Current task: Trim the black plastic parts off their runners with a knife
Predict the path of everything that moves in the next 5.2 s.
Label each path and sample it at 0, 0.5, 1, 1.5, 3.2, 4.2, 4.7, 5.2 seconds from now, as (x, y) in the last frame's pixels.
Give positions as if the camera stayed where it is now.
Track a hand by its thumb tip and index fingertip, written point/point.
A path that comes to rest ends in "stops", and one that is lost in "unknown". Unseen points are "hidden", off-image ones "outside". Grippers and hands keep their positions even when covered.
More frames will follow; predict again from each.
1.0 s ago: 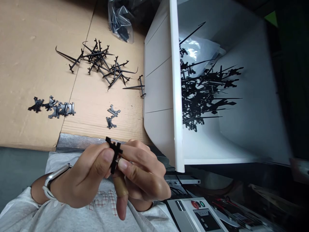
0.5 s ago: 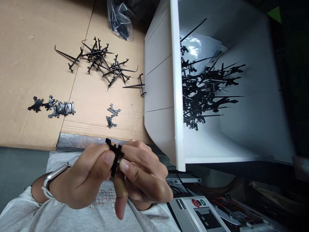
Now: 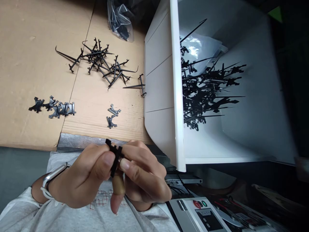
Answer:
small craft knife: (127, 153) (133, 144) (139, 145) (137, 144) (122, 148) hidden hidden hidden
black plastic clip part: (115, 156) (87, 149) (43, 111) stops
black plastic clip part: (112, 122) (112, 122) (112, 122) (112, 130) (123, 143) (125, 144) (127, 139) (127, 137)
left hand: (118, 150)/(117, 200) (73, 140)/(83, 170) (50, 114)/(35, 110) (112, 132)/(114, 123) (106, 145)/(122, 140) (104, 142)/(124, 144) (107, 136)/(125, 140) (110, 137)/(126, 135)

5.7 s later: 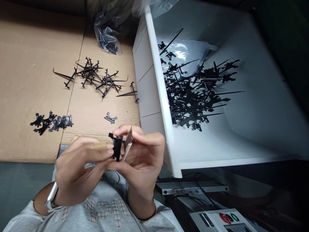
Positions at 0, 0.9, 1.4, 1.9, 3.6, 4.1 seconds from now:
small craft knife: (128, 145) (116, 158) hidden hidden hidden (135, 151)
black plastic clip part: (117, 147) (108, 156) (110, 160) (108, 160) (109, 160) (89, 134)
right hand: (98, 169)/(135, 137) (120, 161)/(112, 156) (121, 167)/(108, 165) (121, 163)/(108, 163) (120, 171)/(101, 164) (132, 153)/(137, 148)

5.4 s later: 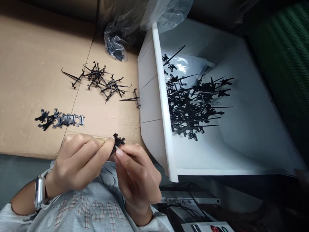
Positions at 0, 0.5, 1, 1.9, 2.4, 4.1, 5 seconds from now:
small craft knife: hidden hidden (125, 164) (125, 176) (124, 163) hidden (130, 154)
black plastic clip part: (117, 142) (117, 147) (117, 149) (119, 151) (121, 147) hidden (124, 144)
left hand: (104, 145)/(113, 140) (98, 151)/(112, 146) (99, 149)/(112, 150) (106, 153)/(112, 151) (110, 151)/(115, 147) unknown

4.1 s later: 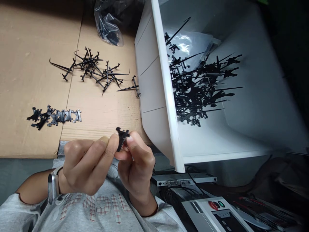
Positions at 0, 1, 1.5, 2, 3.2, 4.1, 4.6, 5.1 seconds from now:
black plastic clip part: hidden (125, 138) (125, 138) (126, 139) (125, 141) (126, 141) (127, 143) (131, 147)
right hand: (115, 144)/(118, 140) (113, 151)/(122, 136) (115, 149)/(128, 132) (116, 155)/(126, 141) (116, 158)/(123, 141) (111, 156)/(121, 144) (127, 158)/(144, 136) (116, 167)/(142, 135)

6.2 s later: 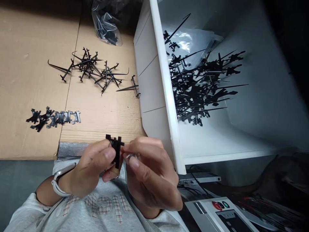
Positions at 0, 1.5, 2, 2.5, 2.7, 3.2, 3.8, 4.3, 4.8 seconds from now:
small craft knife: (132, 157) hidden hidden hidden (121, 152) hidden hidden hidden (161, 194)
black plastic clip part: (116, 150) (114, 157) (113, 153) (113, 153) (113, 154) (63, 108) stops
left hand: (123, 143)/(109, 167) (114, 146)/(105, 182) (115, 144)/(104, 175) (115, 144)/(104, 176) (109, 144)/(101, 175) (58, 120)/(55, 129) (214, 104)/(204, 92) outside/(276, 66) unknown
right hand: (126, 155)/(123, 162) (130, 173)/(113, 165) unknown

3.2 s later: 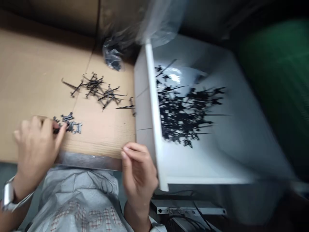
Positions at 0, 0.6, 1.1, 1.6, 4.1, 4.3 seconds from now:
small craft knife: hidden hidden hidden (142, 203) hidden (106, 170)
left hand: (62, 128)/(58, 135) (189, 130)/(183, 120) (280, 113)/(228, 109) unknown
right hand: (122, 154)/(119, 152) (122, 157)/(120, 150) (120, 165)/(114, 156) (143, 193)/(136, 186) unknown

